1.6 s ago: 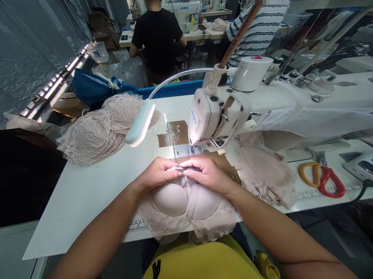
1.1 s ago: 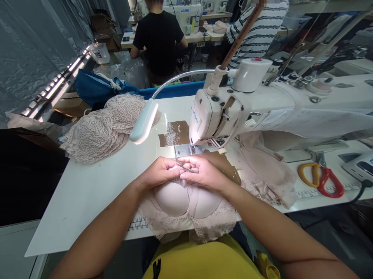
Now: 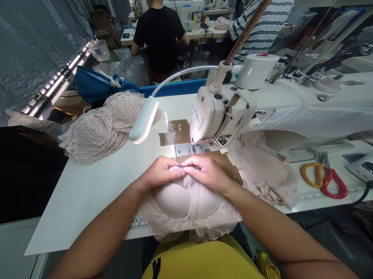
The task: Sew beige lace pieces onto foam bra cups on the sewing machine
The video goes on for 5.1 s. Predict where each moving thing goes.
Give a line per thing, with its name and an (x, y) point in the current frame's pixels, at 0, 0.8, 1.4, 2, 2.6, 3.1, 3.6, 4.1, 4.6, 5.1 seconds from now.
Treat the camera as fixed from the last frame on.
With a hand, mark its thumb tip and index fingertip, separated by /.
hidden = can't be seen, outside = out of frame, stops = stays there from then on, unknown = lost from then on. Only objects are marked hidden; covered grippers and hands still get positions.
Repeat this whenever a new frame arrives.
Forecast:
pale pink lace bra with two foam cups: (191, 203) (188, 197) (191, 197) (190, 196) (191, 197) (192, 198) (192, 200) (194, 199) (201, 195) (204, 188)
small black thread snips: (186, 167) (187, 159) (193, 163) (186, 163) (186, 163) (184, 160) (185, 164) (192, 163) (207, 162) (201, 166)
left hand: (187, 173)/(182, 177) (168, 170)/(169, 166) (182, 170)/(181, 171) (183, 167)/(181, 171) (185, 169)/(182, 173) (187, 170)/(183, 174) (164, 150)/(176, 163) (173, 169)/(179, 166) (189, 178)/(190, 166) (191, 164)/(194, 154)
right hand: (185, 168)/(181, 169) (184, 163)/(184, 169) (184, 166)/(182, 167) (187, 167)/(181, 161) (186, 167)/(184, 166) (184, 164)/(182, 159) (184, 170)/(187, 171) (192, 168)/(193, 170) (202, 162)/(211, 170) (205, 166)/(199, 164)

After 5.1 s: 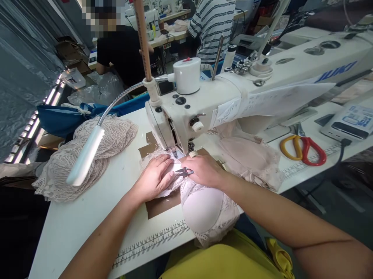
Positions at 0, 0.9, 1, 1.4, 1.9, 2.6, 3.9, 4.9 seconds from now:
pale pink lace bra with two foam cups: (191, 194) (191, 195) (191, 195) (189, 195) (188, 194) (184, 190) (36, 184) (109, 140)
small black thread snips: (184, 172) (181, 174) (181, 174) (182, 175) (184, 176) (195, 173) (101, 172) (179, 185)
left hand: (172, 174)/(175, 162) (172, 167)/(172, 155) (171, 167)/(172, 155) (174, 173)/(176, 163) (172, 172)/(178, 164) (167, 166)/(173, 156) outside (105, 125)/(104, 118)
right hand: (188, 171)/(182, 170) (188, 173)/(177, 164) (187, 173)/(178, 164) (186, 173)/(177, 165) (190, 173)/(177, 166) (192, 179)/(196, 175) (92, 173)/(80, 169) (182, 183)/(165, 178)

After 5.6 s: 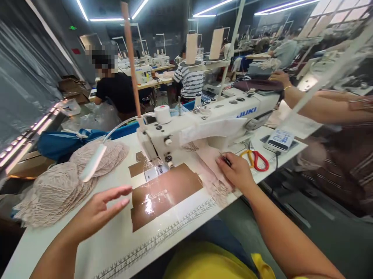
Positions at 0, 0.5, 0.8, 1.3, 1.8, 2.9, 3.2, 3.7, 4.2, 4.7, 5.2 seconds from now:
small black thread snips: (226, 160) (210, 211) (241, 213) (172, 203) (147, 219) (199, 184) stops
sheer beige fabric piece: (211, 164) (215, 173) (211, 203) (112, 255) (126, 244) (85, 235) stops
lace-covered foam bra cup: hidden hidden hidden hidden (197, 186) (222, 186) (155, 243) (161, 261) (157, 240) (154, 234) (152, 216)
right hand: (218, 160)/(220, 165) (208, 211)/(207, 213) (241, 225)/(230, 219) (169, 209)/(162, 209) (145, 226)/(143, 227) (190, 229)/(179, 236) (167, 238)/(166, 243) (161, 262)/(162, 263) (167, 222)/(162, 197) (166, 215)/(174, 223) (163, 209)/(167, 207)

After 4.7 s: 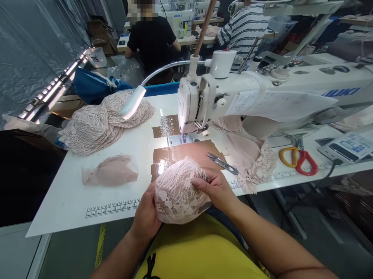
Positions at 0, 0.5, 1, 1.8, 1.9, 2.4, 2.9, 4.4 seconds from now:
lace-covered foam bra cup: (181, 191) (184, 175) (173, 213) (172, 206) (168, 204) (172, 196) (177, 195) (170, 150)
left hand: (154, 183)/(170, 175) (174, 230)/(168, 237) (159, 232)/(150, 233) (157, 217)/(163, 185) (166, 215)/(169, 193) (169, 199)/(170, 195) (171, 188)/(173, 197) (188, 155)/(185, 161)
right hand: (192, 179)/(197, 188) (193, 173)/(194, 172) (193, 209)/(194, 212) (184, 211)/(185, 214) (178, 208)/(183, 210) (174, 191)/(180, 196) (175, 187)/(176, 184) (190, 156)/(188, 158)

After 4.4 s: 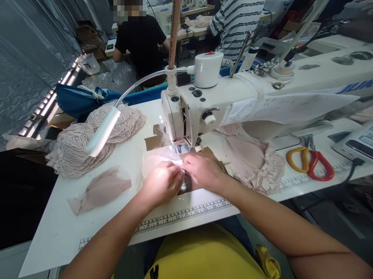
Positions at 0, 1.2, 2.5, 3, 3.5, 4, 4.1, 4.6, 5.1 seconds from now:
sheer beige fabric piece: (101, 191) (101, 191) (147, 206) (170, 193) (109, 199) stops
lace-covered foam bra cup: (163, 167) (161, 156) (135, 174) (135, 174) (98, 193) stops
lace-covered foam bra cup: hidden hidden (249, 173) (249, 173) (205, 195) (166, 216) (169, 226) (170, 222) (164, 223)
left hand: (182, 171)/(180, 176) (173, 157)/(177, 150) (118, 233)/(117, 233) (146, 189)/(148, 186) (126, 216)/(120, 194) (131, 228)/(142, 213) (130, 257)/(155, 209) (155, 242)/(162, 220) (134, 217)/(152, 202)
right hand: (186, 169)/(184, 171) (189, 162)/(180, 158) (144, 218)/(143, 179) (172, 204)/(174, 202) unknown

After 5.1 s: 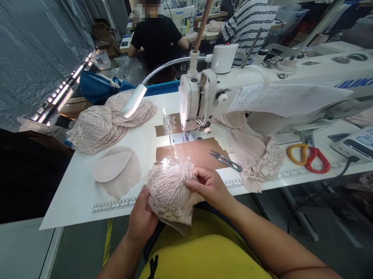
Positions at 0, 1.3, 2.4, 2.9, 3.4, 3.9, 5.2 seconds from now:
lace-covered foam bra cup: (173, 192) (179, 198) hidden (171, 152) (171, 149) (171, 144) (175, 168)
left hand: (147, 183)/(162, 176) (177, 191)/(176, 186) unknown
right hand: (186, 181)/(191, 185) (184, 180)/(187, 186) (207, 147)/(207, 151) (198, 151)/(192, 155) (199, 149)/(189, 148) (200, 150)/(188, 145) (196, 152)/(189, 154)

